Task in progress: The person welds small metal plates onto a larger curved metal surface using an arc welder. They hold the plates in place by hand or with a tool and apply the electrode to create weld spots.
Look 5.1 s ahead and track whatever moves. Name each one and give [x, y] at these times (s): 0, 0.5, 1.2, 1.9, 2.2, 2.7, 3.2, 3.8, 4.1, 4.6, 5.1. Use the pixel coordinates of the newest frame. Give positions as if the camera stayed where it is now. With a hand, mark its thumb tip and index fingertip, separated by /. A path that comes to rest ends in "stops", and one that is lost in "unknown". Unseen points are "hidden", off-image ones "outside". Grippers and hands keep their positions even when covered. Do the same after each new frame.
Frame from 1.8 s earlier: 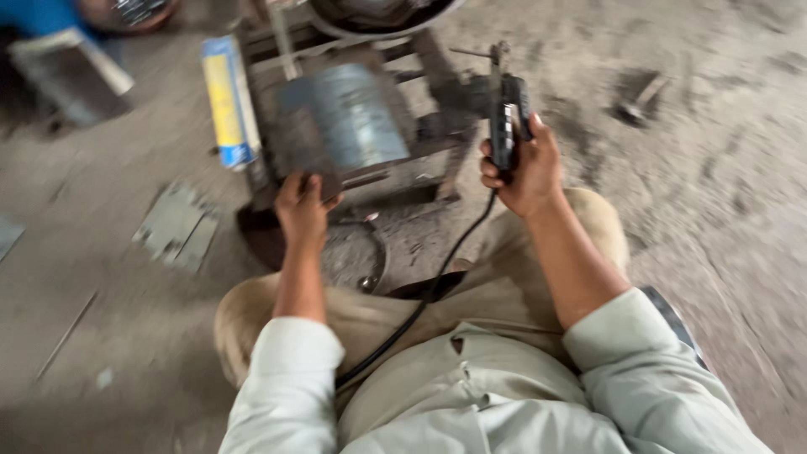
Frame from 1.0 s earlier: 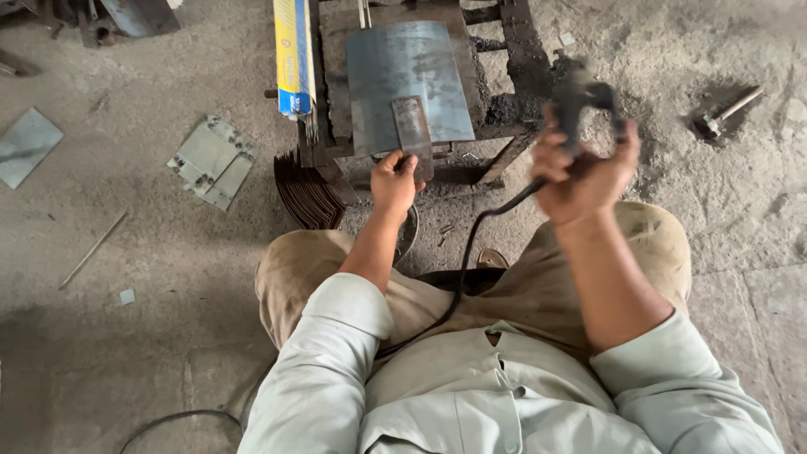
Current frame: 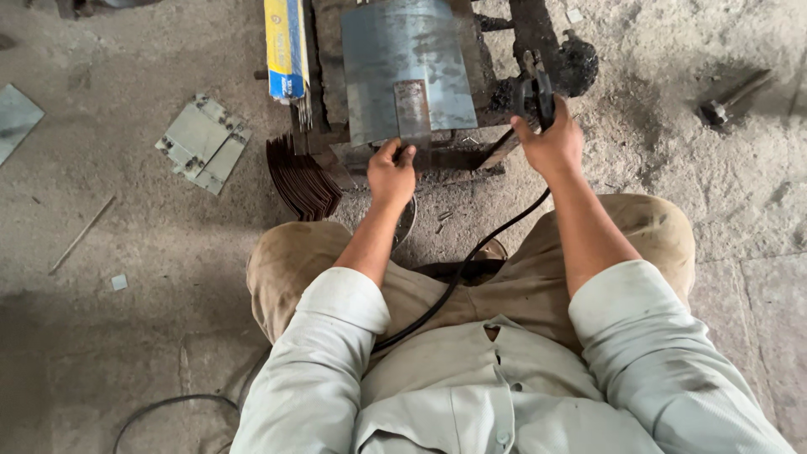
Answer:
black welding electrode holder with cable: [540, 93] [544, 93] [569, 103] [558, 117] [556, 118] [567, 125] [532, 121] [510, 130] stops
right hand: [514, 120]/[548, 102] [522, 118]/[562, 99] [557, 119]/[574, 107] [557, 131]/[559, 122] [559, 130]/[559, 120] [613, 121]/[566, 135] [507, 160]/[543, 128] [484, 179]/[524, 135] [481, 183]/[521, 137] [482, 178]/[522, 133] [491, 166]/[524, 132]

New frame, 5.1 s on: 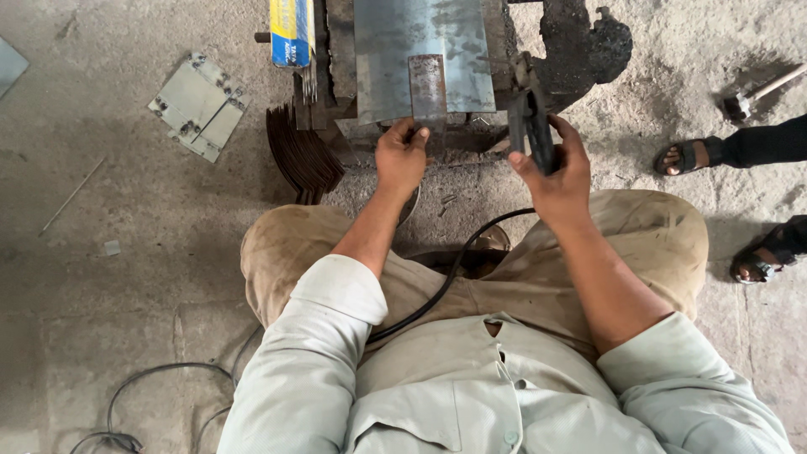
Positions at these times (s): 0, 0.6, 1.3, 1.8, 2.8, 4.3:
black welding electrode holder with cable: [535, 119] [538, 117] [538, 113] [521, 120] [519, 118] [497, 113]
right hand: [508, 155]/[548, 118] [526, 145]/[552, 120] [514, 151]/[549, 119] [489, 171]/[536, 120] [491, 176]/[530, 126] [470, 159]/[506, 115]

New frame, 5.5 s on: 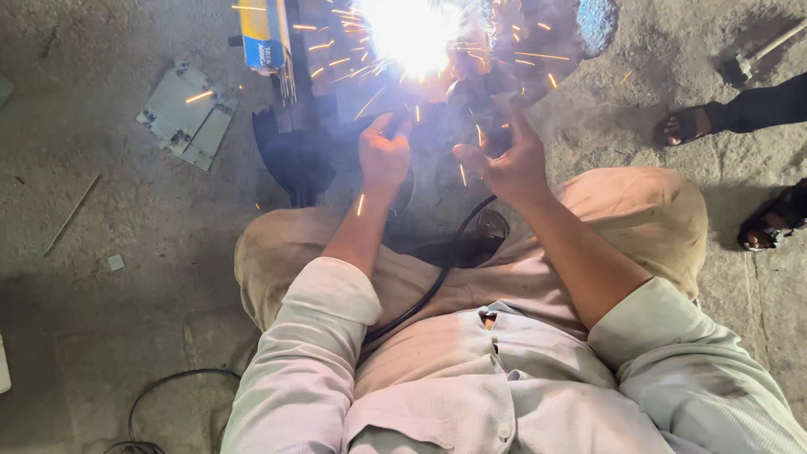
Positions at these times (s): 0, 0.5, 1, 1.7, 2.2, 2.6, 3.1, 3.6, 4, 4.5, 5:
black welding electrode holder with cable: [487, 103] [489, 107] [524, 87] [531, 82] [537, 87] [544, 85] [555, 87] [555, 87] [478, 119] [413, 176] [420, 166]
small rusty rectangular metal plate: hidden hidden [411, 86] [417, 82] [433, 78] [433, 79] [433, 80] [436, 84] [439, 78] [445, 79] [446, 78]
left hand: [408, 122]/[405, 112] [411, 125]/[401, 118] [411, 121]/[412, 123] [414, 117]/[406, 116] [430, 119]/[344, 100] [429, 114]/[354, 96] [427, 113]/[358, 97] [431, 114]/[358, 99] [435, 121]/[364, 99] [440, 126]/[444, 139] [438, 125]/[441, 137]
right hand: [458, 150]/[490, 102] [460, 150]/[489, 101] [509, 126]/[523, 97] [547, 132]/[509, 102] [543, 121]/[521, 86] [549, 114]/[531, 84] [558, 112]/[542, 81] [548, 118]/[544, 86] [493, 168]/[502, 104] [437, 225]/[418, 188] [436, 212]/[421, 172]

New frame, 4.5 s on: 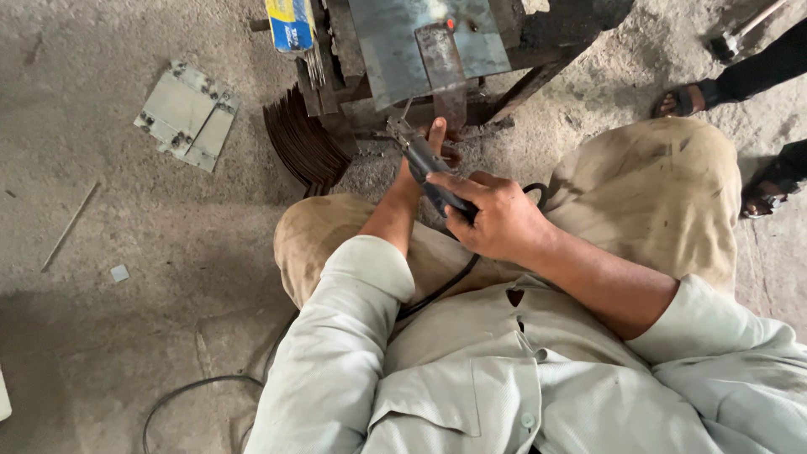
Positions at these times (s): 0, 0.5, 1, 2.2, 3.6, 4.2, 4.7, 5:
black welding electrode holder with cable: [426, 164] [432, 154] [431, 150] [441, 144] [448, 145] [440, 133] [442, 144] [441, 145]
small rusty rectangular metal plate: [444, 73] [446, 72] [446, 72] hidden hidden [453, 89] hidden hidden
left hand: [441, 119]/[443, 133] [440, 118]/[441, 131] [433, 122]/[443, 124] [426, 116]/[447, 112] [420, 125]/[441, 126] [442, 142]/[446, 136] [429, 139]/[437, 135] [434, 134]/[446, 133]
right hand: [451, 212]/[433, 175] [449, 199]/[434, 160] [446, 192]/[433, 149] [452, 176]/[440, 137] [451, 180]/[442, 138] [453, 176]/[444, 135] stops

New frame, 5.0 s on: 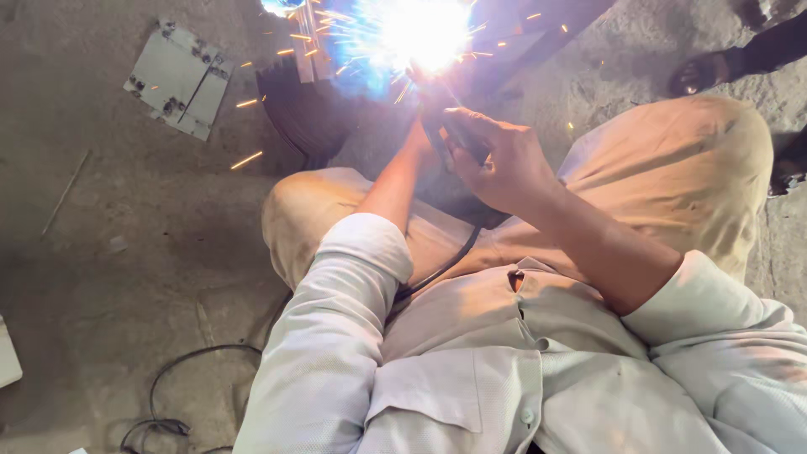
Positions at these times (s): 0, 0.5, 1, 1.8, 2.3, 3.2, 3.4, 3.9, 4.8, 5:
black welding electrode holder with cable: [446, 116] [489, 76] [510, 82] [482, 98] [481, 103] [485, 93] [480, 96] [478, 91] [476, 95] [482, 100]
small rusty rectangular metal plate: hidden hidden [433, 58] [430, 67] [430, 74] [441, 63] [439, 64] hidden hidden hidden
left hand: [442, 101]/[455, 100] [453, 117]/[443, 129] [434, 111]/[418, 120] [430, 115]/[404, 132] [426, 116]/[409, 121] [432, 120]/[408, 139] [431, 122]/[404, 136] [423, 121]/[401, 127] [423, 120]/[400, 133] [429, 118]/[406, 104]
right hand: [457, 147]/[446, 109] [501, 117]/[514, 57] [503, 116]/[522, 78] [476, 135]/[497, 95] [474, 134]/[489, 91] [471, 134]/[494, 91] [470, 134]/[492, 92] [468, 134]/[486, 92] [467, 133]/[483, 87] [471, 133]/[483, 82]

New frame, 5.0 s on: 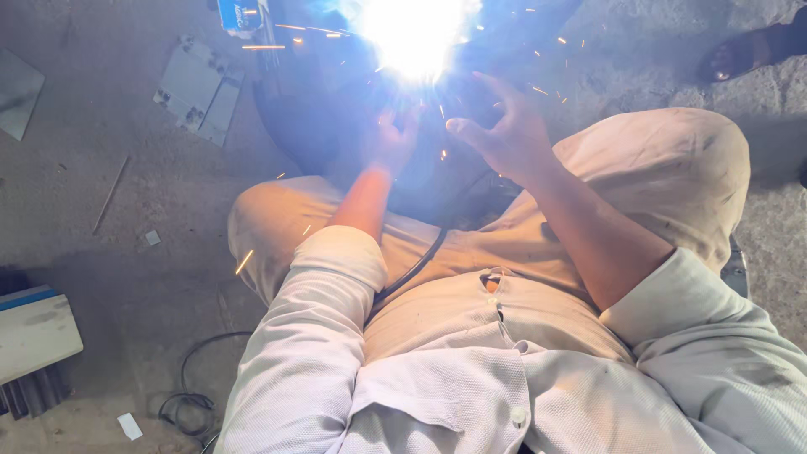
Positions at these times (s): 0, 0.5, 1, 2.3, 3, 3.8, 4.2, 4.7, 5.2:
black welding electrode holder with cable: [464, 88] [500, 53] [467, 81] [407, 97] [405, 79] [417, 67] [418, 62] outside [558, 12]
left hand: [422, 106]/[401, 92] [439, 123]/[417, 133] [446, 169]/[436, 159] [464, 170]/[454, 157] [462, 166]/[455, 152] [462, 166]/[451, 156] [463, 169]/[453, 159] [463, 162]/[452, 151] [315, 66]/[311, 79]
right hand: [453, 124]/[466, 68] [497, 85]/[514, 51] [477, 125]/[462, 60] [397, 134]/[394, 95] [406, 127]/[400, 97] [415, 120]/[414, 91] [419, 118]/[418, 88] [572, 10]/outside [548, 60]/[545, 20]

